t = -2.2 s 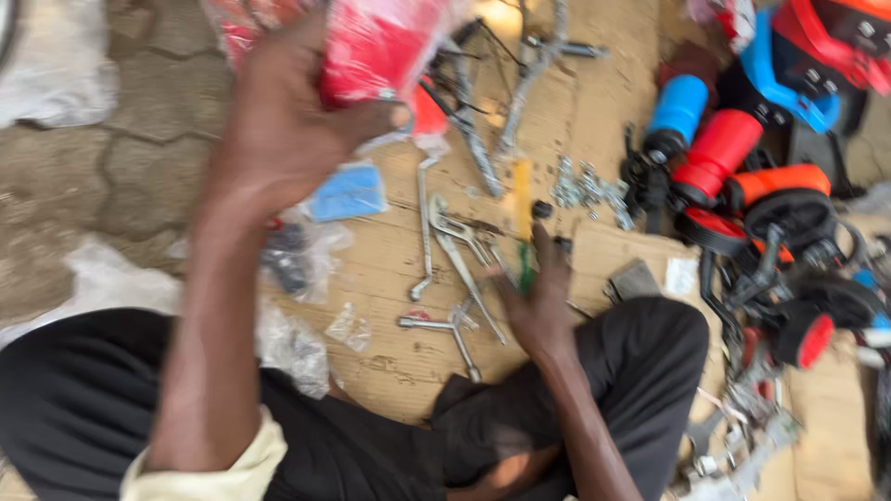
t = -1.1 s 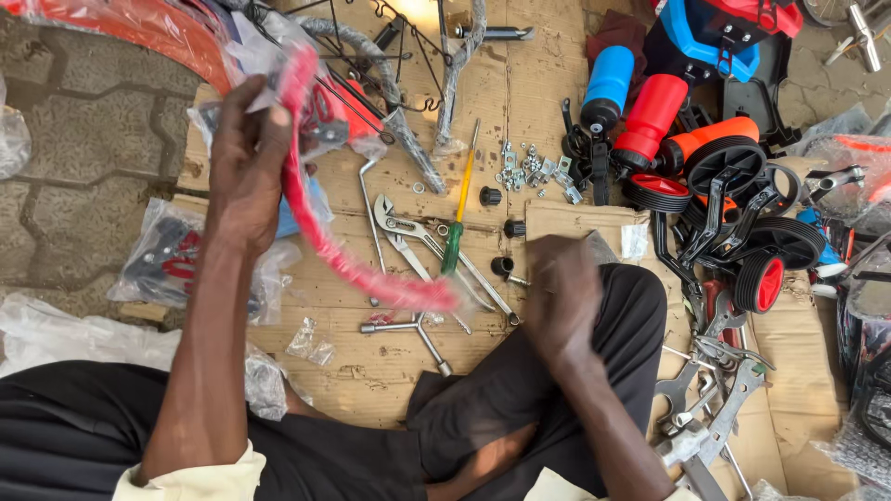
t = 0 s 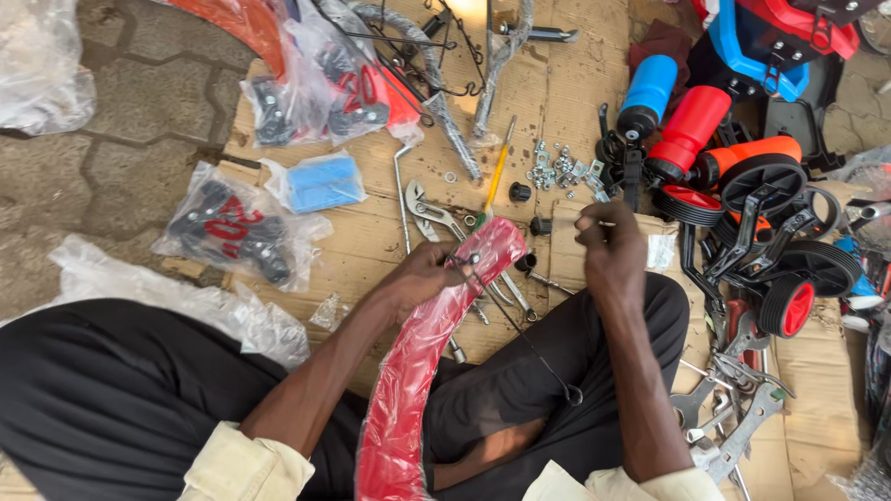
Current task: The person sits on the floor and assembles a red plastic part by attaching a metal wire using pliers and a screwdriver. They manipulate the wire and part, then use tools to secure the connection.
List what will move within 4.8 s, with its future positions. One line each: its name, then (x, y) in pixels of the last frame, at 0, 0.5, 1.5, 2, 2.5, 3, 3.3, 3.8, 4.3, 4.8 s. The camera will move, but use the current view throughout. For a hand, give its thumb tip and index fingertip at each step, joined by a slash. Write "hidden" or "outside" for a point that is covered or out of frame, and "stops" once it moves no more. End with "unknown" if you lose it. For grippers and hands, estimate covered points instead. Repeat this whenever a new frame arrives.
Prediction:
red fender with wire stay: (411, 362) (428, 364) (403, 316) (404, 315) (406, 323) (407, 318) (405, 316) (395, 312) (388, 325) (389, 324)
small silver spanner: (601, 223) (498, 254) (457, 226) (449, 202) (447, 203) (459, 222) (455, 229) (445, 204) (425, 206) (431, 203)
left hand: (473, 269)/(470, 257) (476, 281)/(464, 242) (441, 225)/(413, 227) (431, 217)/(416, 223) (428, 223)/(418, 228) (417, 221)/(415, 228) (425, 225)/(410, 227) (434, 229)/(408, 227) (436, 229)/(426, 226) (436, 229)/(414, 230)
right hand: (579, 225)/(581, 217) (524, 238)/(523, 230) (474, 226)/(477, 241) (478, 178)/(471, 186) (475, 162)/(473, 170) (480, 217)/(479, 218) (467, 234)/(467, 241) (472, 178)/(470, 186) (415, 182)/(411, 168) (435, 170)/(434, 169)

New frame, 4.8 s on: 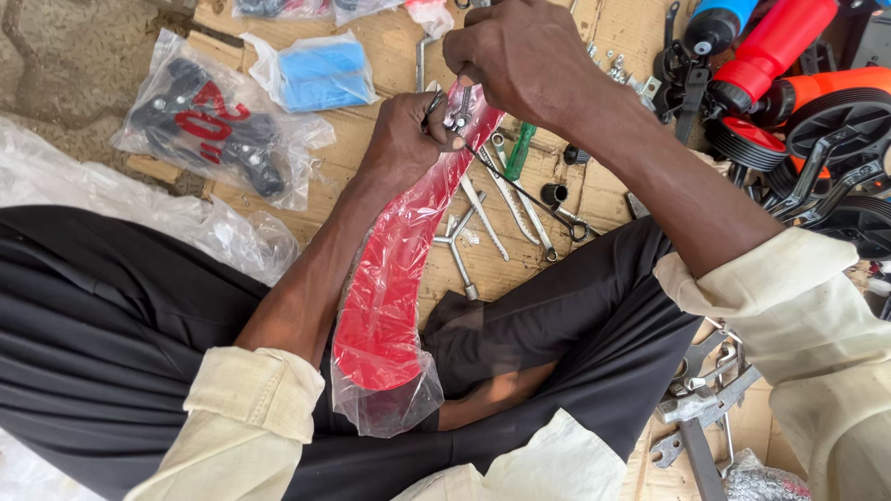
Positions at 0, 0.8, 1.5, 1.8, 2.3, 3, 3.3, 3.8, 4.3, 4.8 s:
red fender with wire stay: (400, 244) (408, 244) (380, 216) (315, 166) (341, 161) (715, 11) outside outside outside (861, 310)
left hand: (458, 140)/(434, 139) (447, 135)/(431, 140) (452, 139)/(433, 126) (476, 155)/(486, 137) (477, 146)/(474, 143) (456, 74)/(459, 71) (433, 84)/(433, 78) (418, 84)/(413, 78) (416, 75)/(411, 73) (416, 69)/(412, 82)
right hand: (470, 63)/(469, 61) (505, 64)/(497, 60) (505, 143)/(545, 90) (487, 116)/(478, 79) (485, 110)/(488, 65) (626, 170)/(652, 176) (788, 254)/(797, 283) (696, 61)/(742, 35) (805, 277)/(812, 305) (723, 351)/(737, 371)

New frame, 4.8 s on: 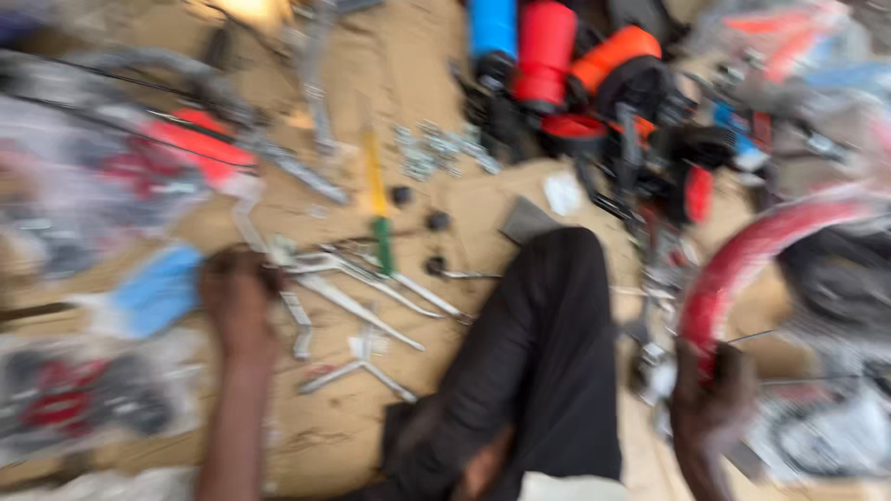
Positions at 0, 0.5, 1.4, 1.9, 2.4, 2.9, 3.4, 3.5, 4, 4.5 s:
red fender with wire stay: (752, 244) outside outside outside stops
left hand: (244, 239)/(248, 250) (235, 245)/(247, 254) (228, 242)/(239, 249) (203, 226)/(232, 239) (75, 278)/(139, 263) outside/(56, 278) outside outside (17, 232)/(14, 237) outside
right hand: (669, 332)/(691, 343) outside outside (234, 62)/(250, 54) (32, 200)/(22, 154) outside (82, 329)/(55, 309) (103, 341)/(86, 318) (49, 247)/outside outside/(23, 232)

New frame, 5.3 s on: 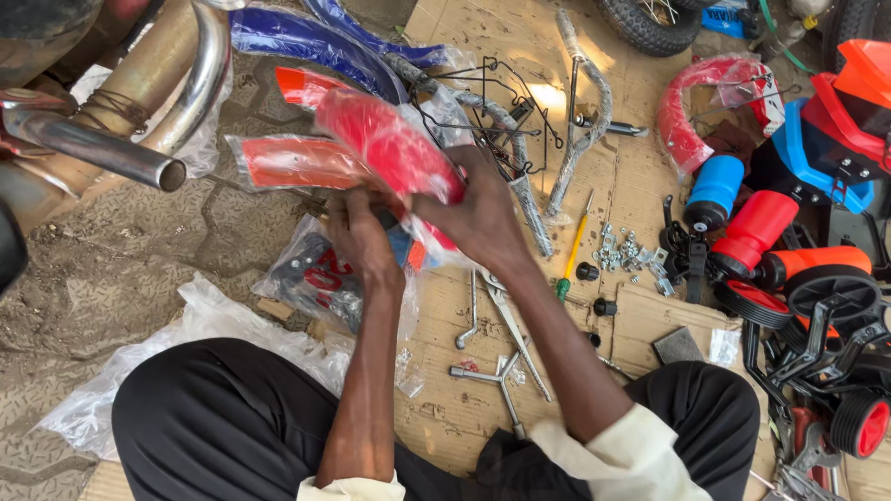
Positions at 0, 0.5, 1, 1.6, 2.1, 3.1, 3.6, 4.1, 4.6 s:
red fender in plastic wrap: (393, 150) (554, 174) (518, 185) (505, 211) (492, 223) (490, 230) (482, 226) (511, 215) (495, 183)
orange fender in plastic wrap: (313, 163) (352, 168) stops
orange fender in plastic wrap: (317, 90) (400, 127) stops
yellow screwdriver with green handle: (574, 253) (574, 253) (583, 251) (742, 186) (675, 98) (636, 137) (614, 159) (564, 177) (701, 167)
left hand: (367, 189)/(365, 190) (561, 207)/(536, 192) (553, 183)/(547, 141) (529, 171)/(520, 110) (512, 142)/(510, 141) (522, 161)/(516, 158) (511, 150)/(504, 149) (530, 240)/(511, 171) (520, 217)/(484, 139)
right hand: (411, 208)/(437, 172) (630, 187)/(657, 134) (576, 306)/(560, 287) outside outside unknown

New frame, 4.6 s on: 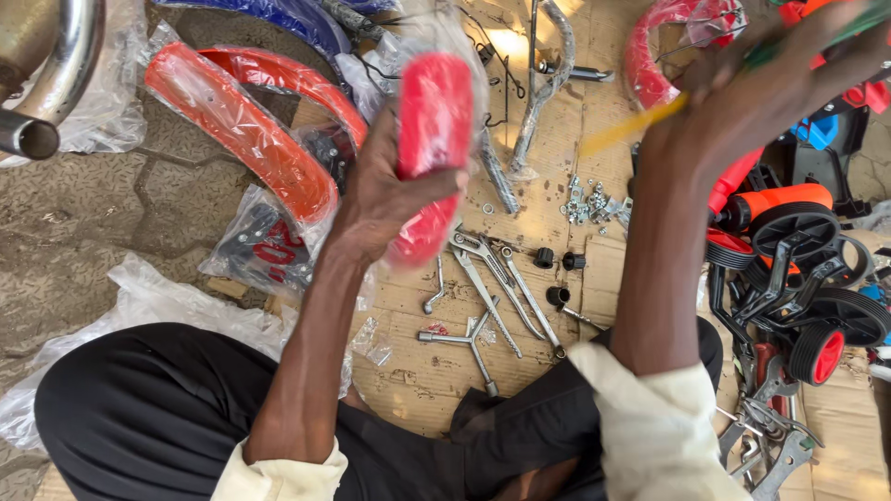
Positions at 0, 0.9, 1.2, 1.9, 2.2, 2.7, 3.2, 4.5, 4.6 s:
red fender in plastic wrap: (434, 146) (397, 117) (420, 106) (459, 132) (457, 158) (466, 174) (464, 178) (404, 86) (412, 115)
yellow screwdriver with green handle: (654, 118) (454, 270) stops
silver slip-joint pliers: (487, 278) (478, 259) (486, 251) (541, 268) (522, 273) (496, 282) (494, 286) (508, 259) (502, 254)
left hand: (462, 183)/(421, 97) (443, 166)/(432, 153) (467, 154)/(457, 151) (460, 174)/(451, 151) (459, 187)/(442, 169) (460, 194)/(449, 182) (456, 199)/(447, 191) (453, 74)/(439, 61) (400, 45)/(409, 33)
right hand: (805, 30)/(849, 12) (477, 296)/(509, 263) (491, 270)/(504, 264) (543, 307)/(524, 280) (536, 308)/(499, 272) (484, 317)/(459, 306) (482, 317)/(452, 308) (490, 264)/(514, 236) (499, 263)/(514, 230)

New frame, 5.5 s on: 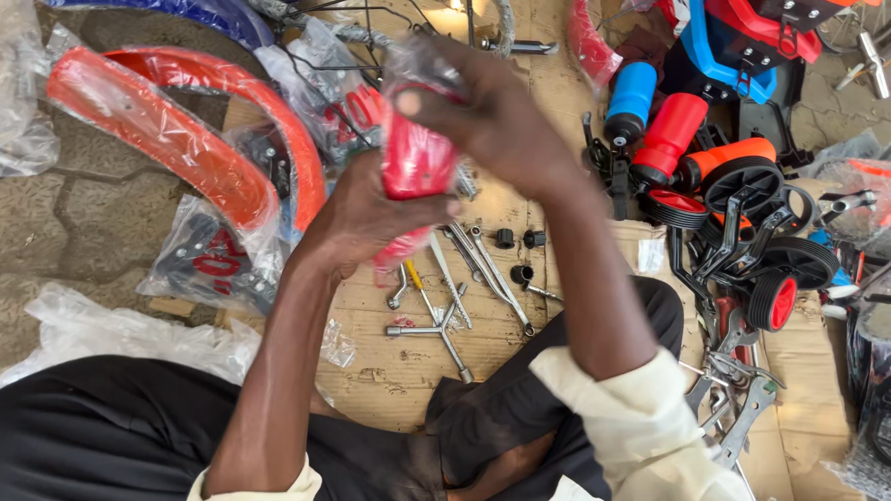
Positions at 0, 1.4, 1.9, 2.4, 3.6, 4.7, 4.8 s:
red fender in plastic wrap: (418, 160) (360, 126) (369, 125) (364, 126) (366, 126) (380, 125) (367, 120)
left hand: (461, 204)/(448, 178) (414, 186)/(408, 166) (424, 196)/(410, 172) (417, 193)/(407, 172) (418, 191)/(411, 175) (420, 195)/(417, 184) (419, 186)/(412, 179)
right hand: (416, 100)/(423, 53) (438, 195)/(438, 180) (430, 198)/(428, 187) (423, 199)/(424, 188) (428, 193)/(428, 183) (439, 202)/(434, 197) (440, 222)/(436, 221)

